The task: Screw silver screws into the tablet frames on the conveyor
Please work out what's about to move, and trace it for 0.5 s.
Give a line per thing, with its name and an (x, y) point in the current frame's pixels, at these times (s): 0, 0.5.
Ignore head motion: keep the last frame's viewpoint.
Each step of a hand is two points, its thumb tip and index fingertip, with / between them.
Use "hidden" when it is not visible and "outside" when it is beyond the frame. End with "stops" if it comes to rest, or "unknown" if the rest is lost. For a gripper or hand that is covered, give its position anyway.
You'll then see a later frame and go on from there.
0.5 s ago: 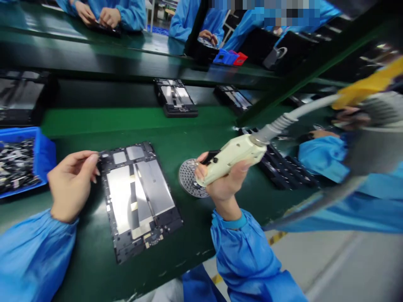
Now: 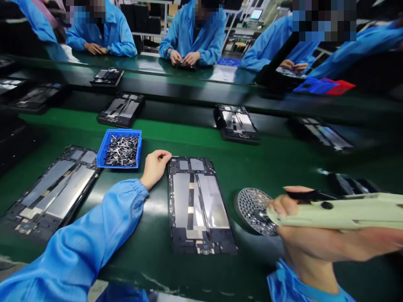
cream electric screwdriver: (303, 171) (263, 143)

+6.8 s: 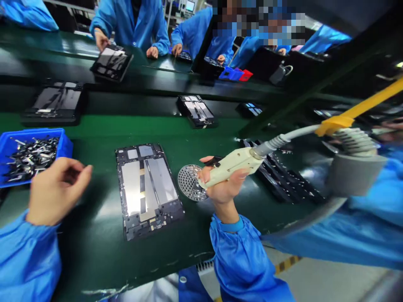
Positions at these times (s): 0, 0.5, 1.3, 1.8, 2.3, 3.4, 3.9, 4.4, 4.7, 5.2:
cream electric screwdriver: (232, 166) (230, 166) (229, 166) (247, 179) (188, 209) (243, 169) (237, 166) (246, 167) (188, 136) (114, 113)
small thin metal bracket: hidden (112, 170) (109, 171) (112, 170) (119, 172) (162, 189) (155, 180) (120, 149) (124, 151) hidden
right hand: (246, 169)/(205, 163) (247, 164)/(206, 160) (247, 166)/(205, 162) (288, 196)/(204, 172) (214, 240)/(157, 213) (263, 174)/(210, 162) (255, 171)/(206, 165) (254, 169)/(219, 160) (206, 141)/(159, 140) (111, 102)/(101, 120)

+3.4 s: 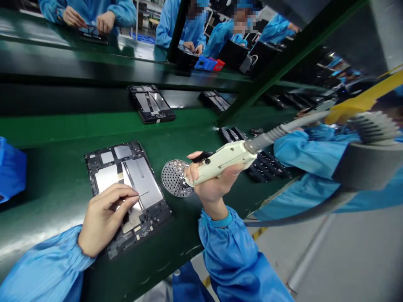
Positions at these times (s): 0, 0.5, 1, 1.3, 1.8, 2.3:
cream electric screwdriver: (222, 163) (215, 160) (224, 160) (157, 136) (67, 113) (70, 117)
small thin metal bracket: (143, 195) (134, 186) (91, 155) (97, 156) hidden hidden
left hand: (136, 196)/(137, 200) (124, 186)/(123, 188) (89, 153)/(89, 157) (94, 156)/(94, 158) (96, 157)/(100, 160) (95, 158)/(101, 160)
right hand: (240, 166)/(190, 159) (233, 164)/(186, 162) (231, 161)/(198, 154) (175, 141)/(128, 143) (57, 100)/(54, 123) (59, 106)/(62, 131)

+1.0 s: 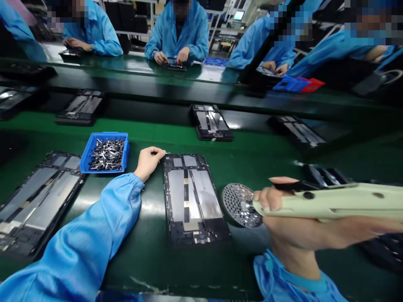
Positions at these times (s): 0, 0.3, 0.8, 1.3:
cream electric screwdriver: (337, 204) (273, 157) (178, 123) (177, 125)
right hand: (356, 210)/(287, 185) (307, 168)/(224, 154) (181, 115)/(162, 127) (178, 119)/(163, 133)

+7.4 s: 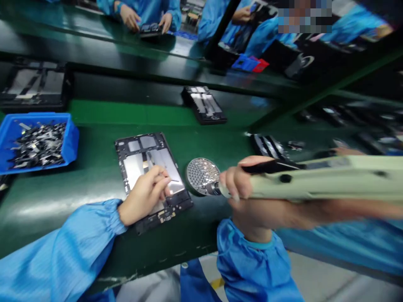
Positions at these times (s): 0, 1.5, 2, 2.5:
cream electric screwdriver: (318, 180) (256, 161) (230, 139) (188, 104)
left hand: (170, 179)/(166, 182) (121, 135)/(115, 134) (116, 141)/(117, 145) (119, 144)/(118, 147)
right hand: (330, 191)/(240, 170) (276, 174)/(222, 162) unknown

